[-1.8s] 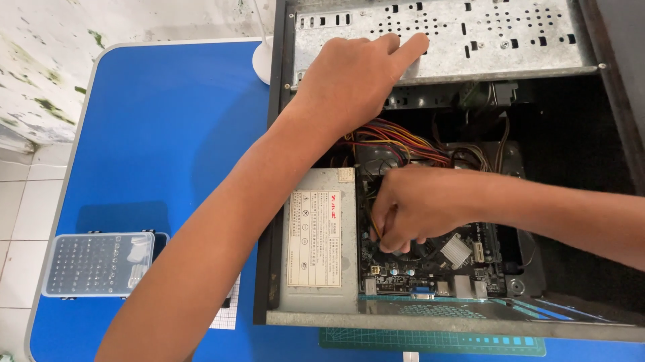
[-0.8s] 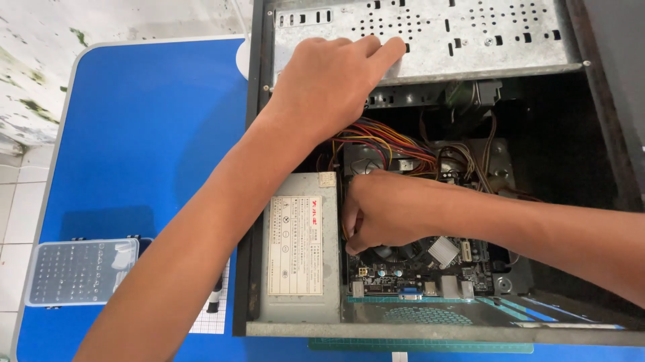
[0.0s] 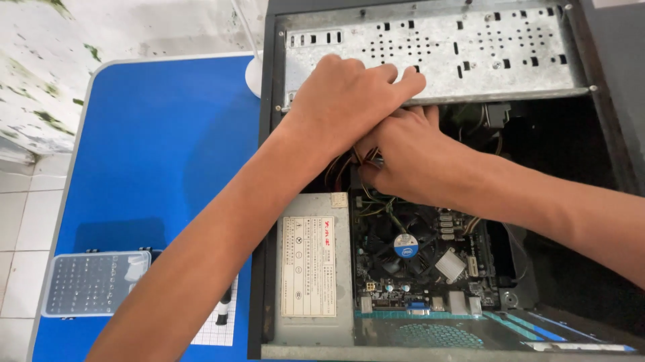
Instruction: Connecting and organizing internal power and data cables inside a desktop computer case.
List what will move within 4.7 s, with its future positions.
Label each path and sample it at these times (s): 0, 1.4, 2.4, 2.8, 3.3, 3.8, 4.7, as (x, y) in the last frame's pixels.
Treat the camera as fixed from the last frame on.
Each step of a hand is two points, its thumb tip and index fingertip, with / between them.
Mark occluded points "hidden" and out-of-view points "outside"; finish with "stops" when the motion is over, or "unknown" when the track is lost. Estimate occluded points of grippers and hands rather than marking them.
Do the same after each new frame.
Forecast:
yellow and black CPU power cable: hidden hidden (355, 245) (388, 220) (417, 231) (436, 209) (354, 225)
bundle of multicolored power wires: (371, 156) (367, 149) (376, 164) (376, 164) (376, 164) (383, 166) (379, 180)
left hand: (375, 89)/(402, 75) (364, 90)/(397, 79) (345, 87)/(389, 80) (375, 107)/(391, 83) (340, 148)/(351, 143) (321, 159)/(336, 173) (358, 165)/(327, 174)
right hand: (370, 174)/(374, 179) (376, 161)/(386, 168) (370, 282)/(392, 277) (403, 247)/(411, 250) (473, 260)/(469, 271) (514, 246)/(496, 254) (374, 290)/(391, 289)

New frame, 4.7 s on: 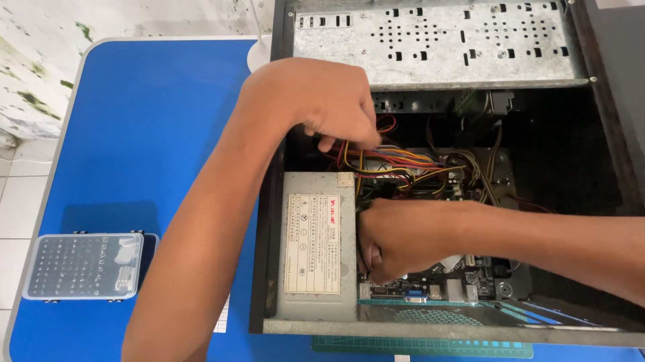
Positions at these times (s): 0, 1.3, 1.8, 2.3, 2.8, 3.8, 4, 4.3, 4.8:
left hand: (370, 145)/(339, 151) (376, 164)/(343, 162) (378, 164)/(347, 163) (375, 162)/(355, 163) (375, 163)/(355, 162) (363, 153)/(346, 158) (364, 150)/(347, 158) (366, 151)/(349, 157) (366, 150)/(353, 172)
right hand: (378, 275)/(395, 274) (376, 274)/(372, 270) (374, 278)/(372, 257) (374, 269)/(371, 269) (366, 276)/(369, 268) (373, 277)/(379, 273) (372, 278)/(379, 271) (367, 278)/(374, 269) (365, 279)/(377, 259)

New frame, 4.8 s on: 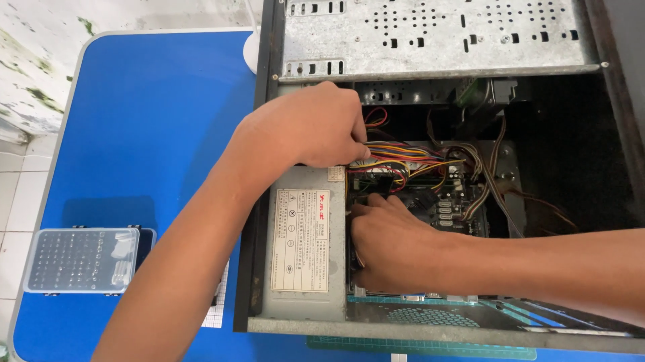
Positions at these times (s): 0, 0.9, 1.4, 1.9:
left hand: (358, 143)/(344, 166) (364, 147)/(342, 168) (363, 145)/(357, 163) (359, 144)/(354, 166)
right hand: (359, 276)/(372, 256) (367, 269)/(370, 254) (369, 265)/(368, 253) (365, 269)/(369, 256)

